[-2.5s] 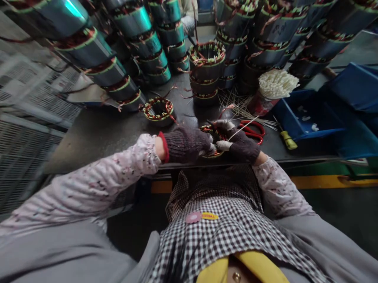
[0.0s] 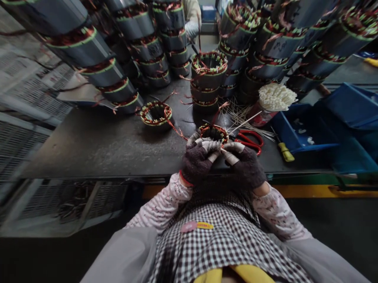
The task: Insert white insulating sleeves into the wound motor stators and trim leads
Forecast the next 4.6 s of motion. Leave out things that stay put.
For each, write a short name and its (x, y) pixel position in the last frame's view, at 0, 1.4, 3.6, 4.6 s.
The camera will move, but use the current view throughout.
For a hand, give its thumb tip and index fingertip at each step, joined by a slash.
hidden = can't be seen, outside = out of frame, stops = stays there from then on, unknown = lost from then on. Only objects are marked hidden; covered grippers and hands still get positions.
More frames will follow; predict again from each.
white insulating sleeve: (245, 123) (260, 121) (239, 111) (226, 108)
white insulating sleeve: hidden hidden (225, 169) (229, 180)
left hand: (219, 150)/(220, 148) (218, 156)/(218, 142) (212, 143)/(219, 138) (211, 149)/(212, 136)
right hand: (222, 152)/(220, 150) (225, 126)/(221, 126) (230, 195)/(231, 185) (223, 179)/(216, 170)

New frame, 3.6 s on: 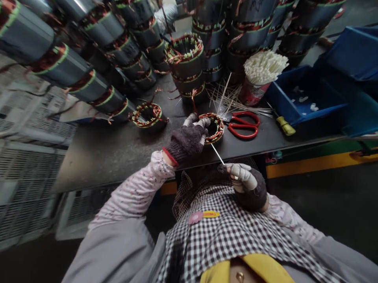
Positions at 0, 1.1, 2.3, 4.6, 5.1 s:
copper-wound motor stator: (210, 128) (205, 130) (202, 130) (202, 128) (204, 132)
white insulating sleeve: (224, 93) (210, 93) (206, 94) (206, 95) (211, 94)
white insulating sleeve: (218, 155) (226, 165) (211, 142) hidden (213, 145)
left hand: (204, 132)/(211, 125) (204, 138)/(203, 125) (201, 139)/(204, 132) (204, 140)/(206, 137) (209, 145)/(210, 142)
right hand: (228, 179)/(224, 170) (219, 165)/(212, 158) (214, 144)/(213, 139) unknown

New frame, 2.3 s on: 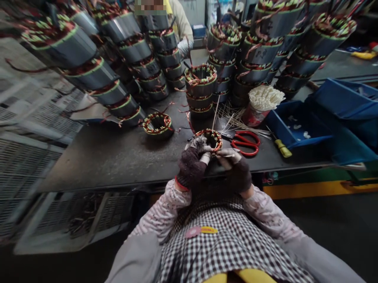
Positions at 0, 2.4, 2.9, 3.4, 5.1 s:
red-handled scissors: (241, 142) (241, 142) (241, 142) (241, 142) (246, 160)
white insulating sleeve: (216, 112) (216, 113) (221, 113) (228, 116) hidden
left hand: (206, 152)/(210, 145) (209, 152)/(211, 150) (214, 157)/(215, 155) (222, 158)/(220, 151) unknown

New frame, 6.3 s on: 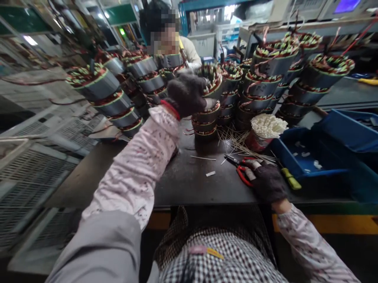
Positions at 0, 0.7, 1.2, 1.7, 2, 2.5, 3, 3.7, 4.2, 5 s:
copper-wound motor stator: (207, 82) (203, 92) stops
copper-wound motor stator: (167, 153) (173, 158) (208, 167) (207, 170) (208, 164) (209, 166) (208, 167) (207, 168) (206, 167) (209, 169)
red-handled scissors: (243, 168) (241, 170) (253, 174) (248, 171) stops
white insulating sleeve: hidden hidden hidden hidden hidden (239, 173) (222, 192) (217, 180) (215, 176) (218, 186)
left hand: (217, 103)/(206, 92) (177, 159)/(181, 159) (210, 164)/(206, 166) (202, 204)/(210, 187) (215, 179)/(208, 173) (214, 179)/(210, 170) (211, 177)/(210, 171) (214, 178)/(214, 177) (214, 181)/(215, 179) (217, 184)/(217, 181)
right hand: (246, 167)/(244, 161) (245, 168)/(244, 161) (227, 156)/(225, 155) (275, 143)/(281, 142) (279, 134)/(279, 135) (254, 207)/(251, 202) (227, 208)/(223, 202) (218, 183)/(218, 181) (217, 181)/(212, 177) (217, 177)/(220, 180)

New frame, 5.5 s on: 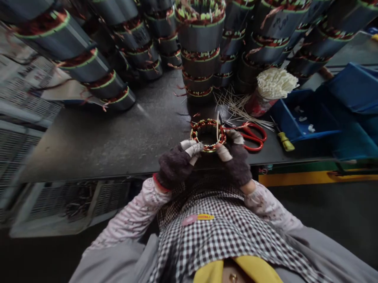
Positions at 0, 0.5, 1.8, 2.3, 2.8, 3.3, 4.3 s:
white insulating sleeve: (217, 129) (219, 119) (218, 113) (221, 113) (222, 113) (220, 115) (224, 106)
left hand: (196, 156)/(201, 149) (197, 152)/(208, 153) (211, 141)/(209, 136) (212, 145)/(213, 145) (213, 146)/(214, 145) (212, 145)/(212, 144) (206, 148)/(210, 130)
right hand: (219, 145)/(227, 133) (246, 121)/(247, 116) (226, 162)/(219, 158) (216, 148)/(213, 147) (218, 155)/(213, 156) (220, 152)/(219, 155) (301, 114)/(290, 110)

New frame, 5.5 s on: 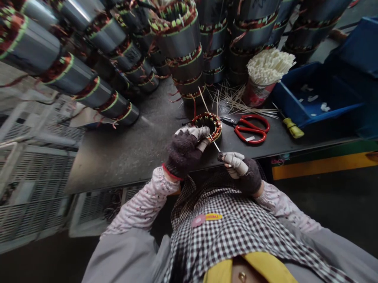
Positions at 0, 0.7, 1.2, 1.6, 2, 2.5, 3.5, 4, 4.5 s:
yellow-handled awl: (292, 127) (292, 127) (287, 130) (284, 132) (240, 158) (238, 156) (224, 157) hidden hidden
white insulating sleeve: (204, 101) (201, 101) (201, 100) (202, 101) (204, 101) (203, 99) (196, 102) (205, 102) (206, 103)
white insulating sleeve: (215, 144) (224, 148) (233, 124) (233, 124) (233, 124) (233, 124) (233, 124) (233, 124) (222, 115)
left hand: (204, 139)/(205, 132) (207, 138)/(210, 124) (199, 137)/(201, 126) (181, 139)/(172, 126) (210, 137)/(209, 132) (209, 136)/(207, 129) (206, 138)/(206, 135) (211, 140)/(211, 137) (211, 141)/(211, 138)
right hand: (223, 167)/(215, 160) (244, 164)/(241, 161) (270, 127)/(268, 114) (280, 134)/(286, 121) (238, 160)/(233, 150) (236, 159)/(231, 151) (220, 149)/(217, 154) unknown

